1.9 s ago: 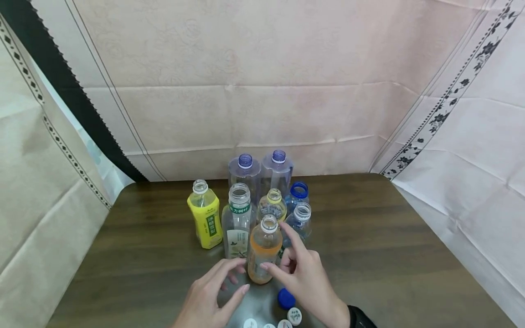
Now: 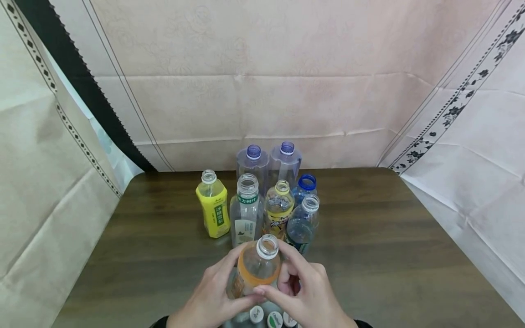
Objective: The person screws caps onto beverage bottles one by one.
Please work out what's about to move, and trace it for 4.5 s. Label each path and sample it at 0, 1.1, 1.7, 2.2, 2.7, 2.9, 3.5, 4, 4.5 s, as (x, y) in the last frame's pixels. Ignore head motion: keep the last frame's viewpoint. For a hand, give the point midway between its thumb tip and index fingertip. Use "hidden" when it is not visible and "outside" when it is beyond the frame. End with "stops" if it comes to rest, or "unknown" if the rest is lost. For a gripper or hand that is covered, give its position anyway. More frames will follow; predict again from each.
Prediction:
clear bottle with orange label: (255, 269) (242, 264) stops
left hand: (258, 266) (246, 259) stops
right hand: (262, 263) (262, 274) (252, 306) (249, 317) (249, 319) (248, 319) (249, 317) (277, 300) (300, 295)

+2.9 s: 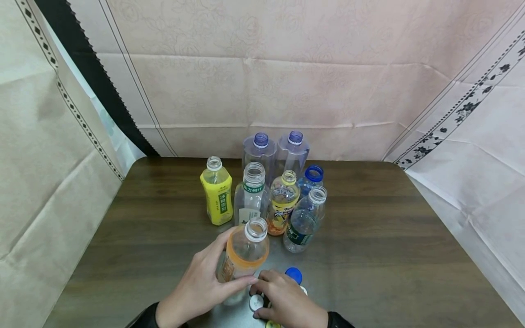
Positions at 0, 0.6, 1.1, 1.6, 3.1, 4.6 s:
white bottle cap with dark green print: (303, 291) (303, 291) (303, 291) (303, 291) (300, 292) (301, 278)
right hand: (249, 307) (251, 305) (278, 290) (302, 287) (292, 295) (294, 283)

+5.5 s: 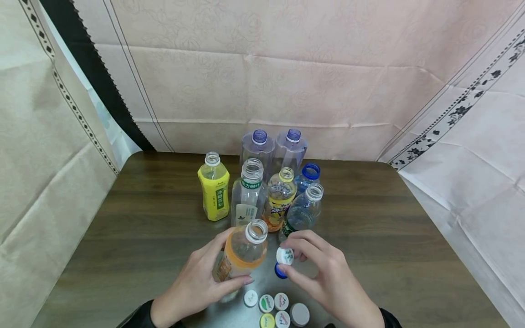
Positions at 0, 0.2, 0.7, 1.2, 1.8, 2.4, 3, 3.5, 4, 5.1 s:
white bottle cap with dark green print: (285, 256) (285, 252) (289, 243) (287, 239) (284, 239) (284, 240) (283, 244) (283, 244) (281, 248) (283, 250)
right hand: (277, 260) (278, 256) (279, 245) (280, 241) (278, 242) (280, 244) (280, 248) stops

